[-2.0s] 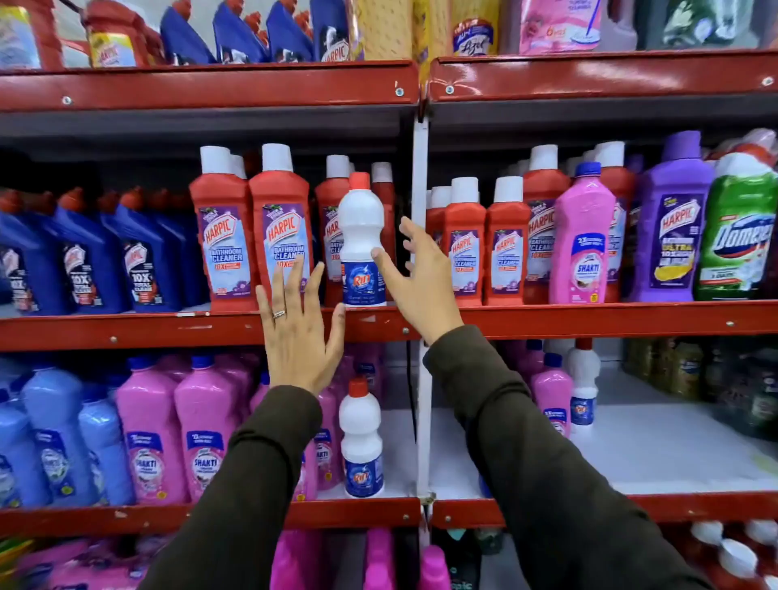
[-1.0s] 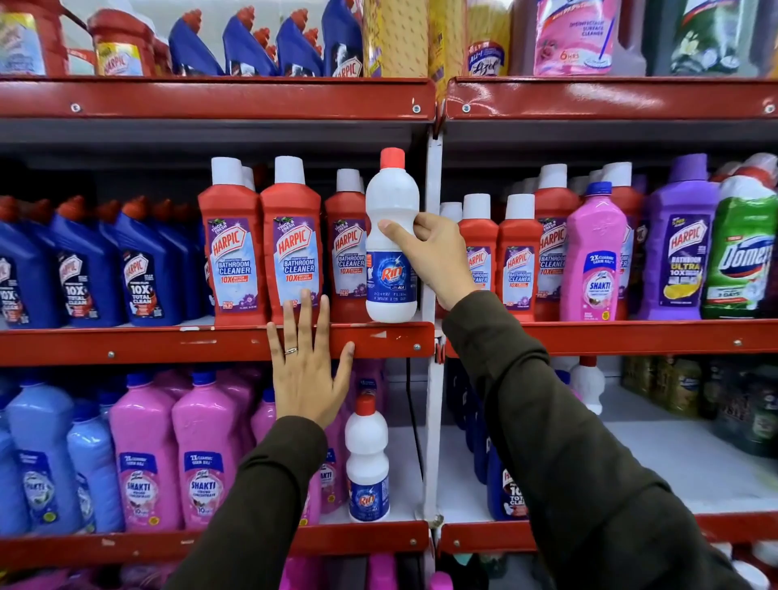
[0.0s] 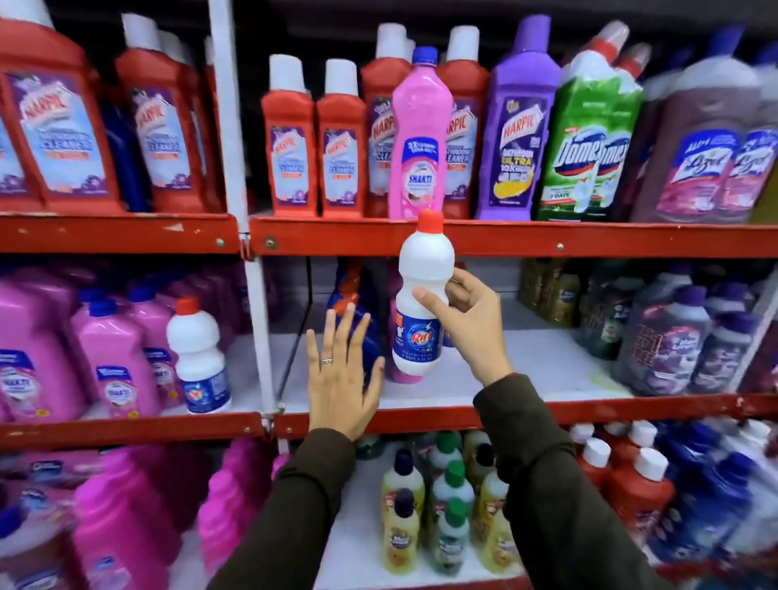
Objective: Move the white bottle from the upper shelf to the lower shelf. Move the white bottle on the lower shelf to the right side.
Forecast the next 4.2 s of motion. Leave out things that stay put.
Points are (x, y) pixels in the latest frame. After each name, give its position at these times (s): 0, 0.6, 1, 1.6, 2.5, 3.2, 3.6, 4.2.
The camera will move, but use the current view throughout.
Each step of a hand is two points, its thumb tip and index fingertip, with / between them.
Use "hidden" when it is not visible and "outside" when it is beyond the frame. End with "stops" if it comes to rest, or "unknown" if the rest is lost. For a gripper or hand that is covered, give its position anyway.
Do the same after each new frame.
white bottle with red cap: (423, 296) (470, 331) (463, 326) (453, 323) stops
white bottle with red cap: (198, 356) (198, 356) (198, 356) (198, 356) (198, 356) (199, 349) (202, 351) (357, 363)
left hand: (377, 357)/(363, 314) (435, 396)/(418, 367) (434, 397)/(418, 364) (428, 397)/(415, 358) (190, 413)/(170, 375) (204, 428)/(181, 386) (204, 429)/(178, 387) (312, 427)/(308, 393)
right hand: (420, 294)/(434, 274) (467, 338)/(478, 320) (461, 330)/(469, 313) (458, 361)/(477, 329) (221, 370)/(234, 341) (188, 357)/(218, 333) (200, 358)/(229, 329) (356, 371)/(376, 339)

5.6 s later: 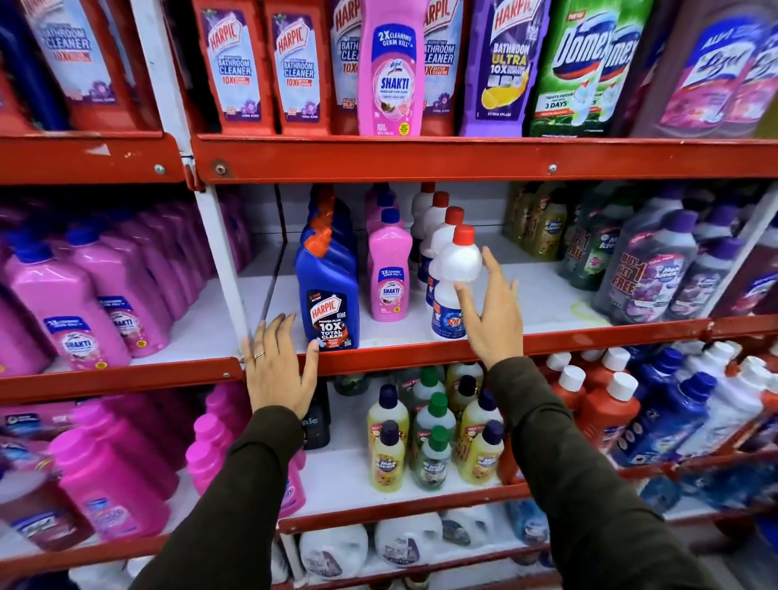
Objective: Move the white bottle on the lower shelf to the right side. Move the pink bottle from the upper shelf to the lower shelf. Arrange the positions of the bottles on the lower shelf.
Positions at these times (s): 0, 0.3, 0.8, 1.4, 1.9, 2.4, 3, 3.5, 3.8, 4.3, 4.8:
pink Shakti bottle with blue cap: (393, 58) (393, 58) (393, 58) (392, 24) outside (395, 182) (393, 282) stops
left hand: (313, 341)/(288, 318) (321, 302)/(300, 266) (339, 168)/(318, 112) (303, 175)/(275, 118) (305, 177)/(269, 115) (306, 268)/(280, 221) (322, 337)/(291, 315) (323, 341)/(296, 325) (302, 327)/(289, 308) (297, 300)/(317, 292) (307, 300)/(302, 285)
right hand: (460, 284)/(486, 252) (417, 271)/(439, 233) (372, 122)/(410, 63) (356, 95)/(435, 11) (365, 64)/outside (358, 226)/(436, 161) (363, 315)/(414, 265) (366, 324)/(414, 275) (371, 307)/(415, 281) (351, 299)/(358, 286) (349, 304)/(356, 290)

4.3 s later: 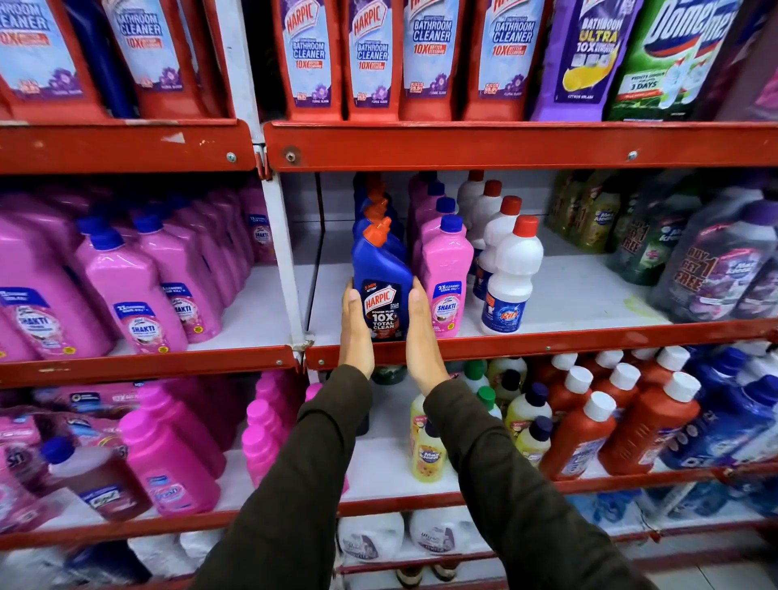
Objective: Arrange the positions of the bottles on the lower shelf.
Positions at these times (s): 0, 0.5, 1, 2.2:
white bottle with red cap: (513, 276) (513, 276) (513, 276) (619, 284)
left hand: (353, 290)/(369, 282) (366, 291)/(355, 275) (453, 302)/(425, 275) (508, 291)/(491, 274)
right hand: (410, 291)/(411, 278) (410, 297)/(410, 281) (482, 287)/(476, 274) (551, 293)/(536, 279)

